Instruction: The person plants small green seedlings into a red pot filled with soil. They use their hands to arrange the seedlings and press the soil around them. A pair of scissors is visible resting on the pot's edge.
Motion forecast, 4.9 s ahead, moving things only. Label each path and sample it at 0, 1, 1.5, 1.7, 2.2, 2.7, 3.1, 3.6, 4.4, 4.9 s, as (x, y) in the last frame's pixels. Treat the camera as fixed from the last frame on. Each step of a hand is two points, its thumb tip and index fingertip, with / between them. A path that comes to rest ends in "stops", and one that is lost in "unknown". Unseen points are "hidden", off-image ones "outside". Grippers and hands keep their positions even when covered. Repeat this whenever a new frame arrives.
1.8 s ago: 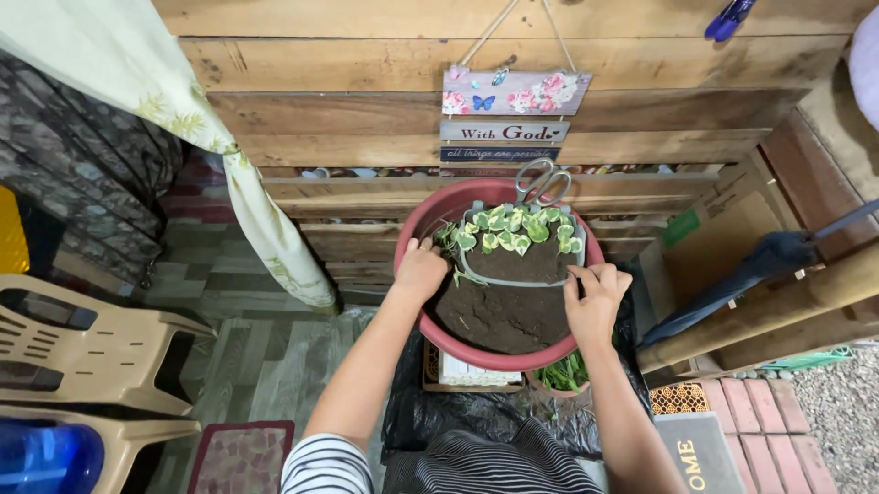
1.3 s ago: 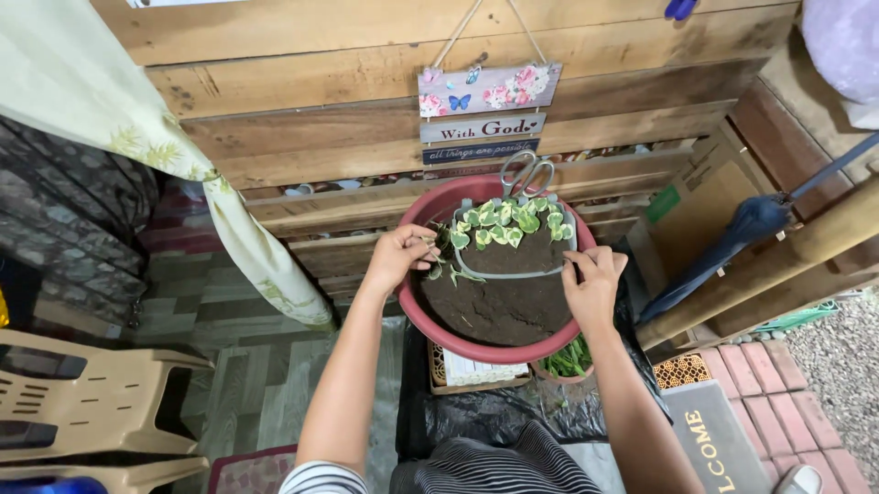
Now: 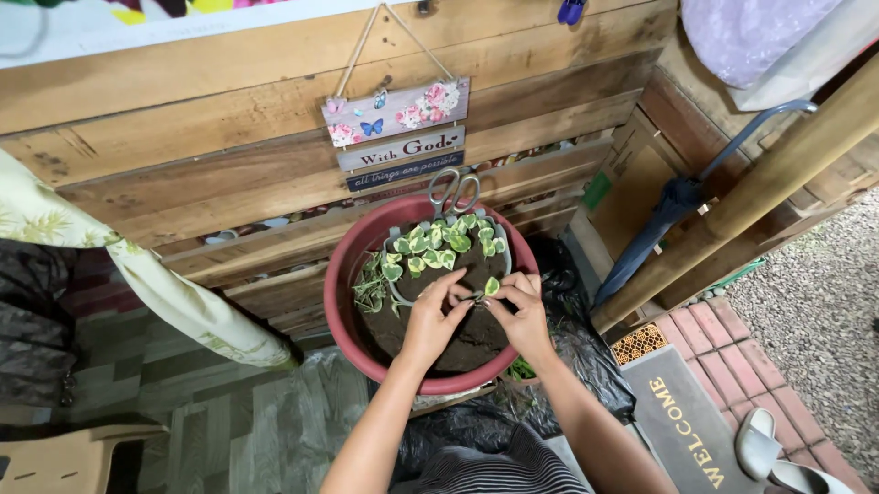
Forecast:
small variegated green seedling: (490, 288) (455, 261) (454, 262) (459, 266) (463, 259) (470, 264) (478, 263) (472, 273) stops
left hand: (468, 305)/(466, 272) (453, 276)/(446, 252) (452, 277)/(442, 258) (452, 283)/(448, 265) (458, 272)/(455, 265) (460, 278)/(459, 268) (462, 275)/(466, 267) (460, 280)/(468, 268) (462, 289)/(454, 279) (469, 289)/(461, 282)
right hand: (485, 304)/(489, 298) (470, 305)/(473, 285) (459, 304)/(468, 273) (461, 305)/(472, 273) (469, 307)/(473, 289) (473, 301)/(479, 282) (501, 292)/(490, 272) (486, 292)/(487, 265) (480, 293)/(479, 278) (485, 290)/(485, 267)

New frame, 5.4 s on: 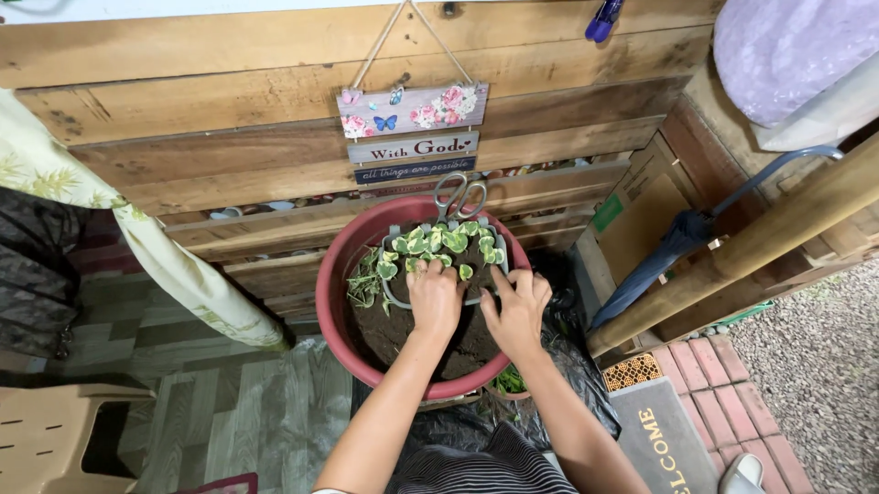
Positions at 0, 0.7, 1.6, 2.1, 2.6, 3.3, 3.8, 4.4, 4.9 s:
left hand: (465, 284)/(454, 281) (461, 284)/(448, 280) (478, 301)/(478, 277) (474, 302)/(468, 286) (476, 307)/(472, 290) (342, 288)/(349, 276) (379, 277)/(380, 275) (351, 273)/(360, 269) (351, 268)/(354, 269)
right hand: (483, 296)/(491, 271) (492, 286)/(495, 270) (493, 312)/(495, 306) (496, 293)/(495, 273) (493, 299)/(489, 287) (463, 311)/(462, 289) (469, 312)/(466, 297) stops

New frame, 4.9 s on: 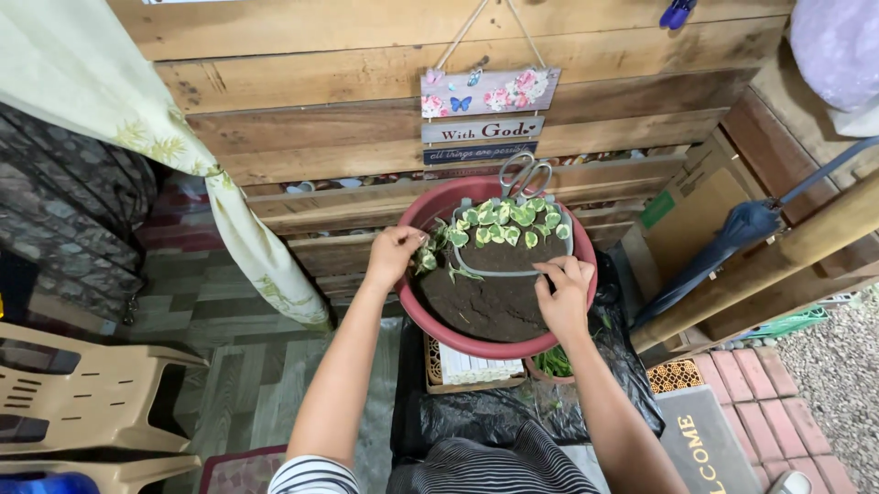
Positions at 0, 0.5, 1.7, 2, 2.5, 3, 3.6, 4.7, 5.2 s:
small variegated green seedling: (427, 242) (430, 242) (465, 244) (494, 254) (509, 246) (507, 244) (513, 243) (515, 246) (520, 247)
left hand: (420, 236)/(422, 238) (414, 230)/(422, 233) (461, 243)/(461, 238) (495, 255)/(494, 252) (510, 254)/(510, 242) (503, 253)/(502, 240) (506, 259)/(506, 244) (511, 259)/(510, 244) (509, 256)/(512, 247)
right hand: (542, 280)/(536, 267) (540, 280)/(535, 268) (543, 279)/(539, 266) (547, 278)/(543, 263) (527, 280)/(528, 265) (515, 282)/(515, 260) (521, 283)/(532, 260) (521, 283)/(531, 258) (515, 287)/(522, 260)

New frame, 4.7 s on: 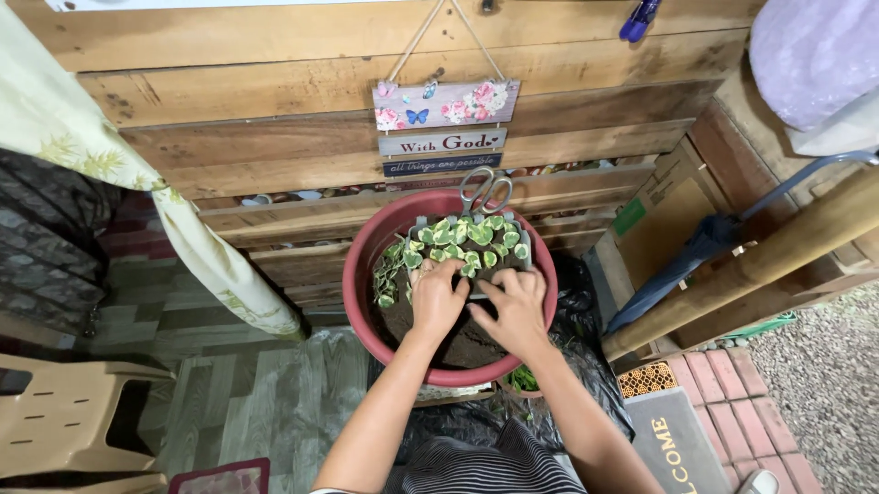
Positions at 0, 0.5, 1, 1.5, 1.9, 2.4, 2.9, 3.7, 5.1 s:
left hand: (464, 282)/(463, 267) (464, 279)/(466, 270) (453, 293)/(446, 273) (472, 299)/(460, 278) (474, 297)/(461, 279) (485, 287)/(469, 261) (481, 287)/(470, 271) (441, 275)/(442, 270) (377, 272)/(382, 272)
right hand: (474, 308)/(484, 282) (467, 312)/(475, 284) (465, 314)/(485, 268) (477, 309)/(490, 282) (483, 301)/(498, 272) (490, 293)/(497, 272) stops

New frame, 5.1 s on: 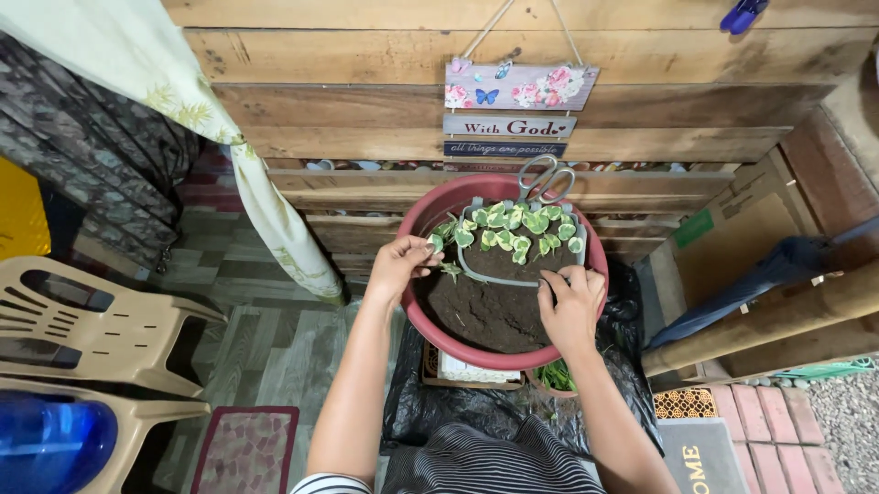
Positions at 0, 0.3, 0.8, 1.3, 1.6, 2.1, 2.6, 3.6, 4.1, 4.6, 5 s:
small variegated green seedling: (435, 244) (438, 246) (468, 262) (472, 270) (474, 281) (491, 266) (485, 250) (497, 260) (506, 260) (502, 259) (501, 250)
left hand: (427, 247)/(432, 248) (429, 250)/(428, 249) (460, 264)/(463, 264) (463, 271)/(467, 270) (478, 299)/(475, 278) (491, 281)/(489, 272) (480, 257)/(476, 254) (484, 267)/(485, 260) (492, 267)/(496, 258) (487, 272)/(493, 262) (469, 277)/(469, 259)
right hand: (542, 286)/(543, 274) (540, 286)/(541, 273) (481, 303)/(495, 280) (487, 293)/(487, 279) (494, 292)/(493, 288) (502, 284)/(504, 280) (489, 298)/(495, 272) (492, 296)/(507, 268) (504, 296)/(513, 278) (496, 297)/(510, 268) (498, 294)/(507, 276)

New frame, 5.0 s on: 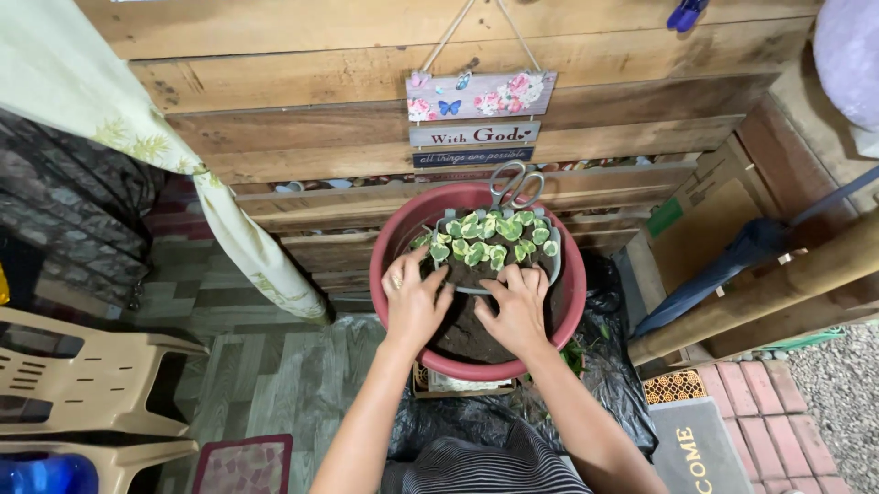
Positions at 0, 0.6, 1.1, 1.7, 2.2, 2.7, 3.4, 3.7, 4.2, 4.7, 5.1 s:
small variegated green seedling: hidden hidden hidden (420, 304) (417, 282) (413, 261) (438, 266) (439, 267) (447, 267) stops
left hand: (446, 289)/(445, 271) (475, 290)/(470, 267) (473, 291)/(473, 275) (399, 274)/(401, 273) (413, 285)/(416, 285) (421, 275)/(421, 273) (446, 271)/(440, 264) (446, 272)/(446, 264) stops
right hand: (477, 303)/(484, 284) (480, 304)/(486, 271) (479, 305)/(486, 275) (481, 295)/(484, 283) (483, 295)/(485, 287) (483, 295)/(482, 286) (463, 299)/(454, 282) (461, 299)/(453, 280) (461, 305)/(466, 277) (451, 310)/(461, 276) (459, 310)/(471, 279)

